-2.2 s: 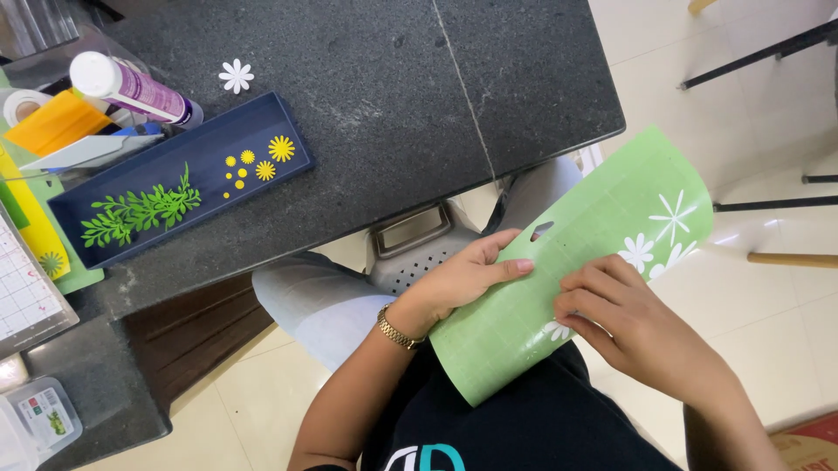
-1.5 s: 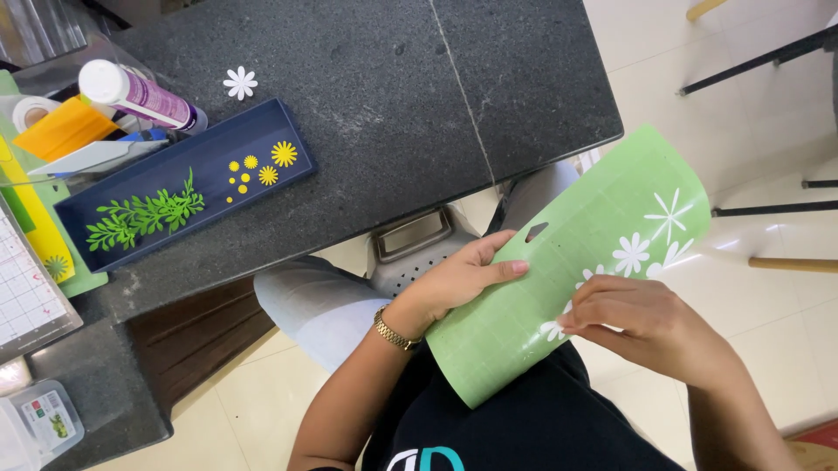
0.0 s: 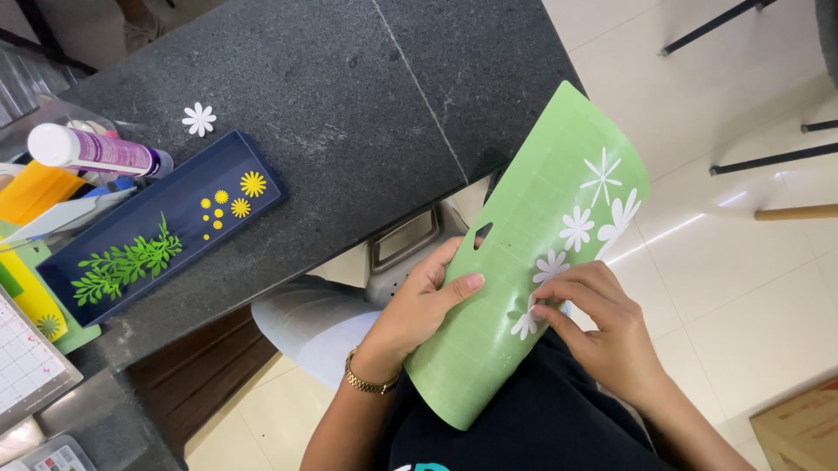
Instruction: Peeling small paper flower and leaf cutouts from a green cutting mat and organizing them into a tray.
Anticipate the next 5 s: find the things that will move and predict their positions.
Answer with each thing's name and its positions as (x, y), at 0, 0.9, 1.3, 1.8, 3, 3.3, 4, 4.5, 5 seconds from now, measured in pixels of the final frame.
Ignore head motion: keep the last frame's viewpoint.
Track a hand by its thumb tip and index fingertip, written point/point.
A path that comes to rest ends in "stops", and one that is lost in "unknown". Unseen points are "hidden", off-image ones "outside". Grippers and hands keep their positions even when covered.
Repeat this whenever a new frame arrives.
green cutting mat: (530, 255) (530, 254) (527, 255) (529, 258) (523, 253) (522, 250) (520, 263) stops
right hand: (536, 309)/(538, 300) (541, 299)/(543, 294) (538, 305)/(539, 296) (539, 307)/(540, 303) (568, 297)/(555, 290) (527, 333)/(517, 317) (518, 326)/(516, 331) (531, 323)/(527, 331) (524, 319)/(519, 324)

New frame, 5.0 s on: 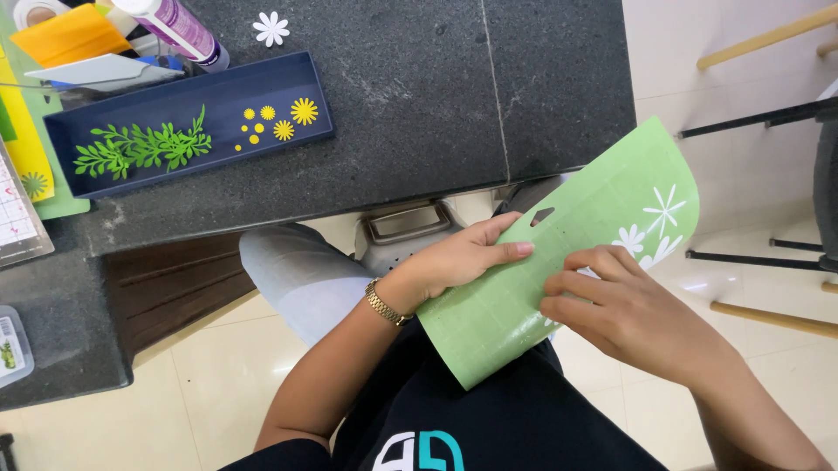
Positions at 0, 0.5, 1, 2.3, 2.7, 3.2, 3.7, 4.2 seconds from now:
green cutting mat: (560, 255) (561, 255) (560, 254) (543, 244) (498, 233) (461, 220) (458, 211) (474, 160)
small white paper flower: (551, 318) (551, 320) (556, 312) (581, 306) (378, 143) (294, 12) (299, 27) (299, 27)
small white paper flower: hidden hidden hidden (574, 251) (517, 210) (489, 194) (464, 179) (486, 153)
small white paper flower: (628, 239) (630, 243) (630, 238) (607, 220) hidden hidden hidden (523, 113)
left hand: (532, 246)/(550, 231) (533, 247)/(550, 231) (533, 244)/(549, 229) (509, 227)/(525, 209) (461, 206)/(467, 192) (416, 190)/(425, 179) (408, 181)/(420, 175) (411, 140)/(434, 106)
right hand: (558, 310)/(553, 312) (550, 317)/(554, 316) (562, 311)/(557, 295) (595, 327)/(589, 318) (395, 129)/(390, 123) (308, 3)/(312, 5) (311, 4)/(328, 11) (562, 203)/(565, 149)

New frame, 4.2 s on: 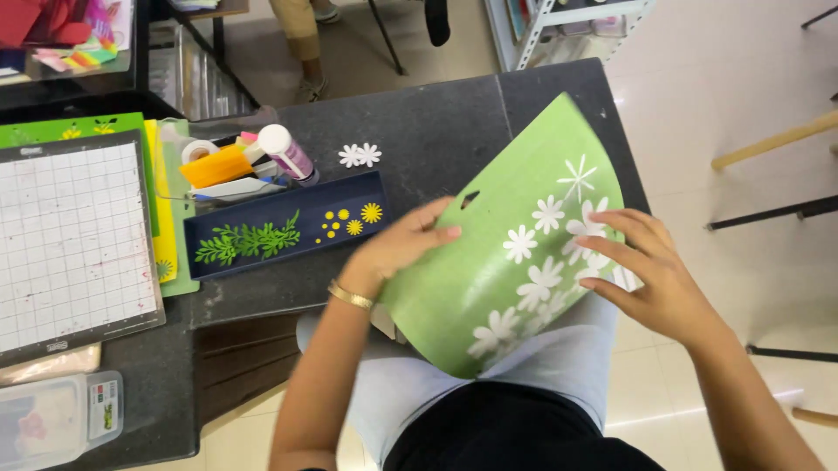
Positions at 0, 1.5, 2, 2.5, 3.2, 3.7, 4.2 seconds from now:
green cutting mat: (511, 249) (549, 377) (554, 401) (558, 407) (553, 393) (550, 392) (553, 401)
small white paper flower: (520, 243) (580, 396) (586, 413) (590, 418) (583, 401) (577, 404) (582, 416)
left hand: (461, 234)/(477, 209) (539, 329)/(551, 328) (537, 346)/(556, 348) (540, 353)/(557, 350) (529, 343)/(550, 339) (527, 340)/(547, 336) (533, 346)/(554, 345)
right hand: (587, 282)/(583, 239) (575, 391)/(576, 375) (583, 405)/(583, 390) (585, 416)/(589, 405) (603, 397)/(595, 393) (570, 397)/(566, 390) (575, 409)/(576, 408)

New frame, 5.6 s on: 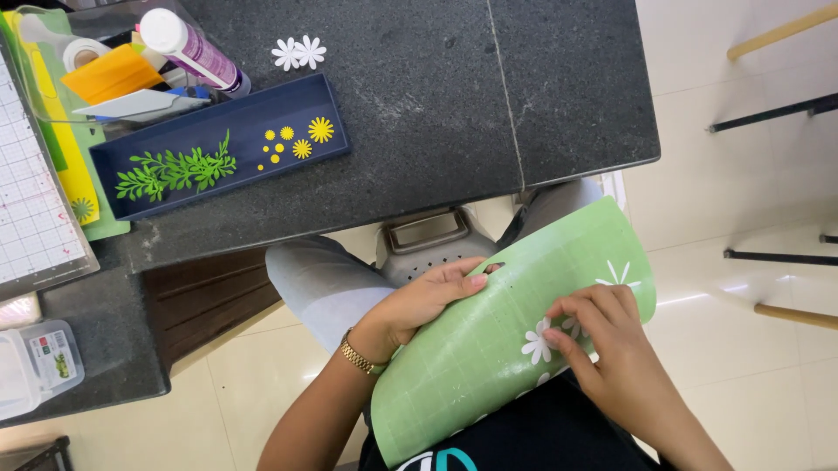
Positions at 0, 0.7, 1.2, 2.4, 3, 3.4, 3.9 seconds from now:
right hand: (549, 335)/(550, 324) (553, 335)/(556, 326) (557, 330)/(553, 316) (559, 321)/(559, 314) (555, 335)/(558, 318) stops

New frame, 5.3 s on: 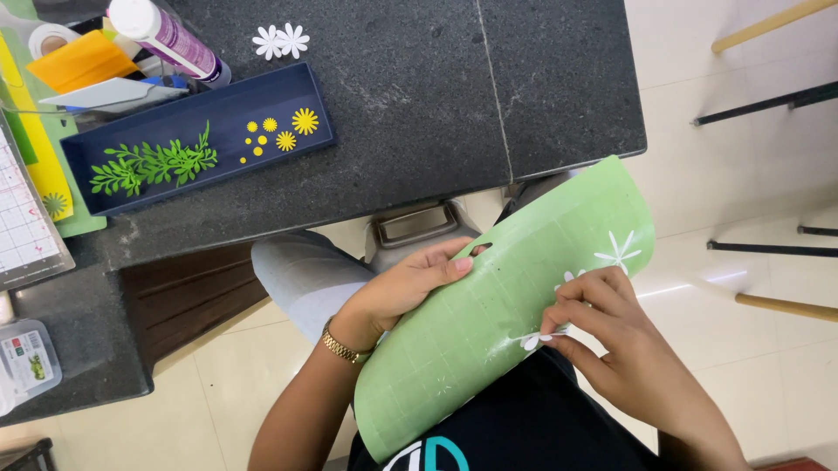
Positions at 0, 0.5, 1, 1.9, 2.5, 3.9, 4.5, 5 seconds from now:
green cutting mat: (500, 307) (488, 304) (429, 294) (414, 266) (480, 287) (441, 384) (448, 390) (449, 387)
small white paper flower: (534, 339) (562, 314) (346, 81) (319, 28) (319, 28) hidden hidden hidden
small white paper flower: (572, 279) (555, 277) (471, 240) (450, 211) (552, 272) (501, 385) (516, 387) (517, 385)
left hand: (472, 263)/(497, 257) (455, 255)/(482, 247) (392, 248)/(410, 233) (369, 223)/(390, 205) (446, 215)/(465, 198) (440, 316)/(459, 351) (448, 324)/(461, 352) (450, 322)/(457, 358)
right hand: (546, 337)/(545, 334) (581, 315)/(577, 306) (354, 73)/(354, 70) (448, 65)/(439, 53) (634, 245)/(625, 243) (504, 364)/(505, 360) (506, 402)/(510, 369) (509, 394)/(519, 372)

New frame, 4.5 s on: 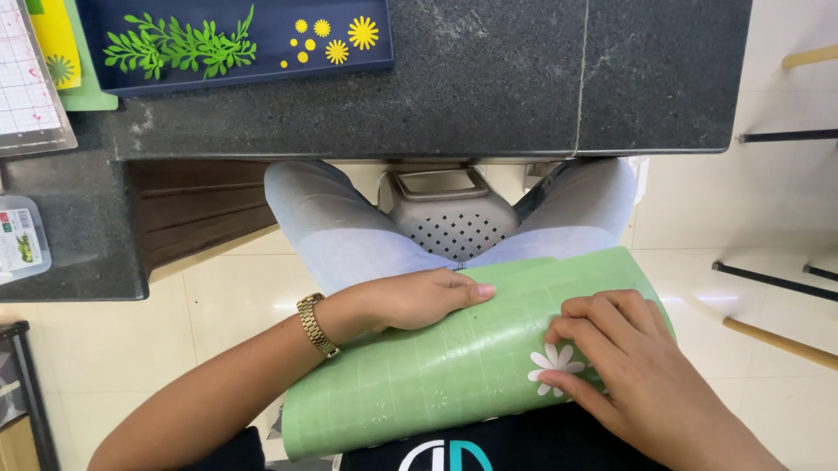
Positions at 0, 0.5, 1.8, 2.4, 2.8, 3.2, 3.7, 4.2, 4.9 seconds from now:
small white paper flower: (555, 368) (559, 366) (558, 382) (558, 371) (557, 374) (552, 388) (560, 391) (567, 380) (566, 374)
left hand: (494, 287)/(494, 320) (498, 286)/(492, 325) (504, 290)/(490, 328) (497, 290)/(497, 328) (497, 286)/(486, 329) (494, 296)/(494, 333) (504, 306)/(490, 348) (509, 293)/(487, 336) (501, 285)/(505, 316)
right hand: (541, 380)/(551, 347) (549, 374)/(564, 353) (545, 374)/(545, 361) (544, 383)/(550, 369) (546, 372)/(542, 357) (537, 382)/(537, 370) (542, 389)/(548, 385) (553, 383)/(546, 367) (585, 368)/(570, 356)

